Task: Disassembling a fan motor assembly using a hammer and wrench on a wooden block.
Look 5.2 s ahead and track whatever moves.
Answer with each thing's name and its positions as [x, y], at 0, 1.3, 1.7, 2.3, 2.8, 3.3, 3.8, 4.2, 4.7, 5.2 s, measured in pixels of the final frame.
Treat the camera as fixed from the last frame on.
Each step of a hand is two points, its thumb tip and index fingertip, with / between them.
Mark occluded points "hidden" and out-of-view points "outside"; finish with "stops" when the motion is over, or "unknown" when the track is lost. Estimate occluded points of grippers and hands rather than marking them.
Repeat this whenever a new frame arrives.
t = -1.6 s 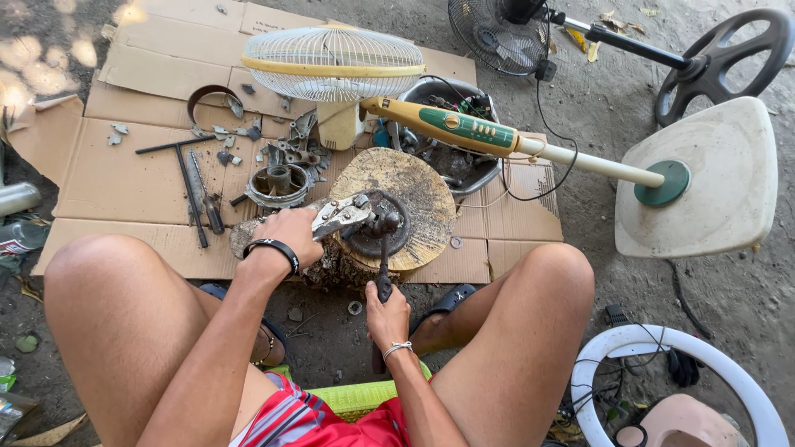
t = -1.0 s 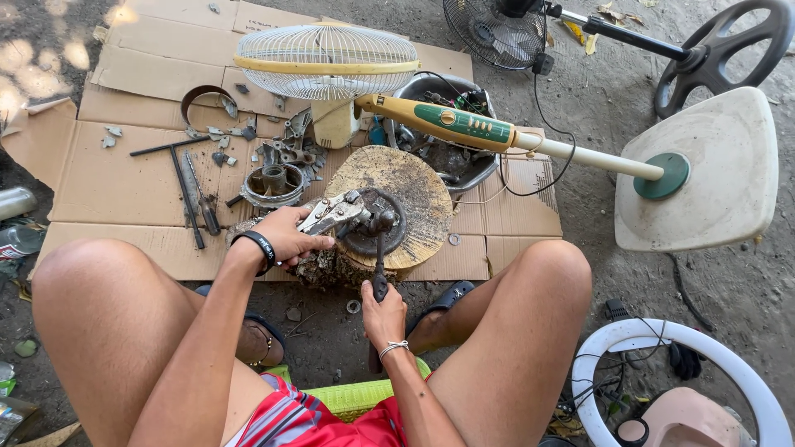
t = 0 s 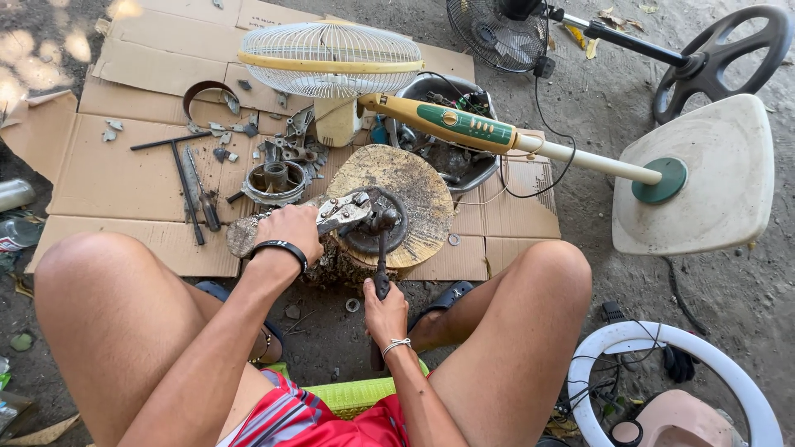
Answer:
ball-peen hammer: [383, 267] [382, 268] [402, 258] [387, 257] [415, 199] [403, 260] [458, 180] [387, 261] [465, 189] [459, 248]
left hand: [309, 238]/[309, 230] [303, 227]/[307, 231] [300, 235]/[298, 243] [304, 234]/[304, 241] [302, 238]/[300, 247] [307, 243]/[303, 250] [304, 237]/[301, 250] [303, 235]/[306, 239] [303, 228]/[299, 239] [304, 223]/[303, 225]
right hand: [368, 284]/[371, 302] [371, 285]/[372, 305] [382, 281]/[384, 291] [375, 284]/[383, 304] [388, 256]/[394, 266] [397, 290]/[410, 311] [407, 243]/[414, 253] [384, 291]/[401, 308] [423, 259]/[437, 281] [428, 293]/[434, 318]

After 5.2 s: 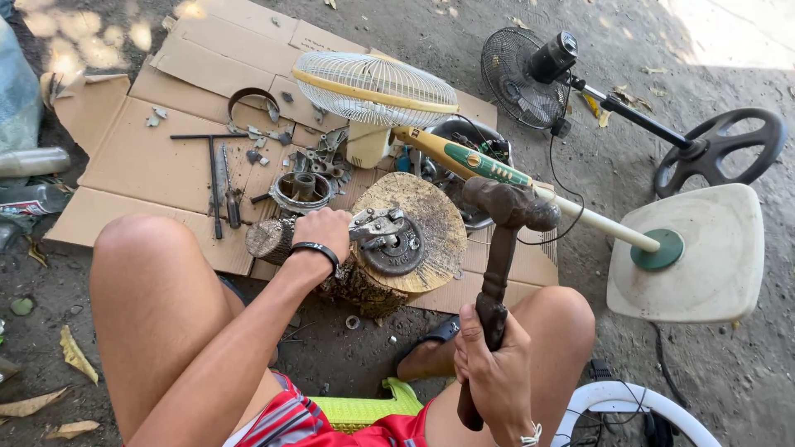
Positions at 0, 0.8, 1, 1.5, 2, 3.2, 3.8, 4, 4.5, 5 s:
ball-peen hammer: [496, 276] [495, 283] [494, 283] [570, 196] [416, 286] [584, 205] [430, 277] [508, 215] [434, 288] [419, 283]
locking pliers: [371, 227] [372, 227] [369, 226] [364, 227] [365, 230] [367, 231] [362, 222] [360, 222] [366, 220] [363, 241]
left hand: [336, 229]/[334, 232] [338, 224]/[333, 232] [334, 226]/[327, 233] [327, 231]/[319, 238] [330, 230]/[323, 236] [331, 231]/[327, 240] [324, 228]/[321, 234] [323, 225]/[319, 233] [335, 225]/[324, 227] [329, 254]/[331, 250]
right hand: [463, 312]/[464, 337] [463, 321]/[467, 343] [464, 324]/[466, 344] [499, 265]/[495, 273] [402, 313]/[408, 330] [484, 258]/[492, 268] [413, 315]/[425, 328] [462, 263]/[475, 284] [416, 315]/[423, 333] [403, 307]/[404, 317]

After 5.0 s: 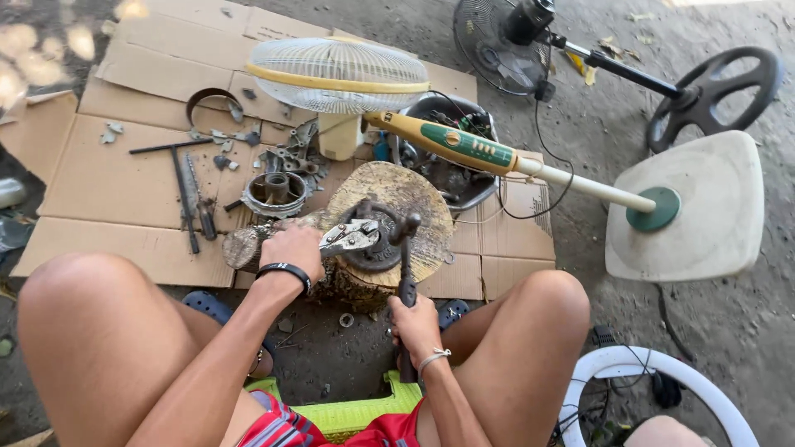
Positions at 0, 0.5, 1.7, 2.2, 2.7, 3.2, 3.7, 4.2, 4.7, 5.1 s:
ball-peen hammer: [406, 276] [404, 274] [388, 278] [391, 277] [422, 262] [408, 263] [451, 225] [427, 255] [548, 180] [420, 269]
locking pliers: [345, 238] [351, 221] [358, 227] [360, 229] [359, 231] [354, 228] [359, 233] [362, 220] [358, 237] [359, 234]
left hand: [312, 256]/[314, 251] [327, 253]/[327, 246] [345, 257]/[332, 250] [341, 261]/[330, 252] [330, 254]/[326, 253] [325, 251]/[322, 252] [328, 247]/[325, 253] [336, 238]/[336, 243] [325, 252]/[326, 258] [330, 256]/[323, 249]
right hand: [392, 302]/[393, 311] [391, 303]/[391, 312] [377, 312]/[378, 319] [378, 311]/[381, 317] [401, 300]/[410, 307] [401, 305]/[412, 307] [429, 283]/[437, 286] [419, 291]/[430, 297] [459, 219]/[463, 249] [415, 310]/[425, 318]

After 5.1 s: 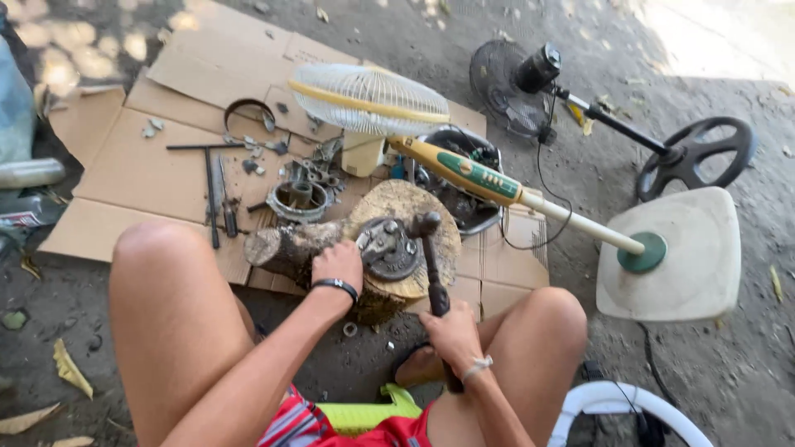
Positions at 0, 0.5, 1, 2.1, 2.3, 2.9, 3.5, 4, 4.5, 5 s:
ball-peen hammer: [435, 278] [607, 197] [434, 285] [545, 241] [658, 219] [484, 265] [409, 281] [533, 212] [428, 272] [490, 223]
right hand: [427, 317]/[436, 325] [494, 236]/[510, 235] [426, 329]/[432, 338] [492, 286]/[503, 287] [552, 211]/[565, 216] [458, 307]/[468, 303] [418, 327]/[418, 329] [477, 265]/[487, 269] [424, 314]/[428, 317] [451, 261]/[457, 263]

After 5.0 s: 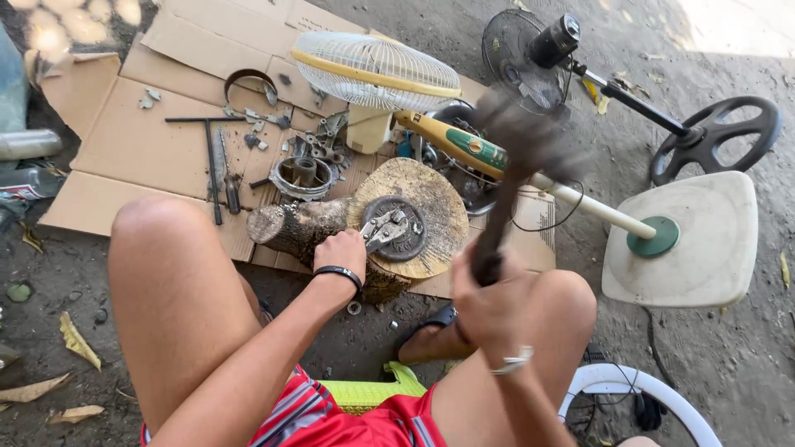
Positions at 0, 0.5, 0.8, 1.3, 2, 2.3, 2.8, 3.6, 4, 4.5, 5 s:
ball-peen hammer: [499, 217] [460, 270] [563, 214] [466, 284] [432, 304] [491, 267] [437, 294] [432, 275] [453, 257] [450, 246] [469, 234]
locking pliers: [380, 231] [379, 238] [381, 235] [376, 234] [367, 240] [376, 236] [366, 236] [369, 232] [372, 230] [380, 227] [348, 219]
right hand: [457, 256]/[464, 259] [443, 299]/[448, 297] [501, 251]/[503, 260] [436, 312]/[442, 314] [416, 327]/[417, 323] [453, 300]/[464, 305] [428, 328]/[435, 330] [414, 317]/[415, 315] [423, 289]/[429, 287] [425, 286]/[439, 274] [373, 259]/[393, 255]

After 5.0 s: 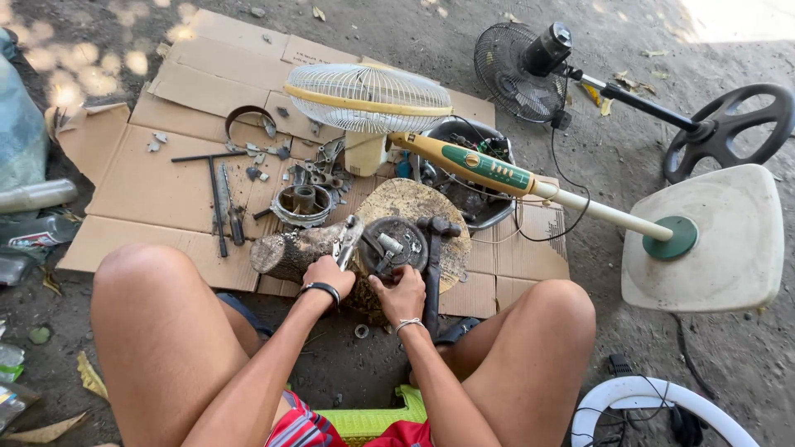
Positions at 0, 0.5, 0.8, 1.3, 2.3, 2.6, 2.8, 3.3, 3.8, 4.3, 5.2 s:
locking pliers: [345, 243] [344, 232] [350, 232] [352, 224] [365, 224] [378, 228] [384, 230] [383, 232] [392, 238] [362, 219] [358, 217]
metal motor shaft with gray end: [386, 252] [386, 242] [386, 235] [404, 253] [390, 266] [395, 272] [395, 274] [390, 270] [389, 275] [382, 276] [380, 275]
left hand: [345, 277]/[334, 275] [348, 268]/[344, 265] [347, 269]/[346, 266] [359, 254]/[351, 256] [386, 253]/[367, 245] [390, 253]/[375, 246] [395, 253]/[378, 246] [384, 261]/[364, 249] [386, 264]/[367, 243] [373, 253]/[358, 252] [368, 252]/[354, 245]
right hand: [373, 281]/[393, 276] [378, 269]/[397, 264] [383, 276]/[395, 269] [414, 272]/[410, 265] [397, 260]/[390, 282] [410, 256]/[402, 276] [415, 255]/[407, 275] [381, 280]/[381, 254] [376, 288]/[383, 268] [383, 278]/[386, 276] [374, 280]/[392, 267]

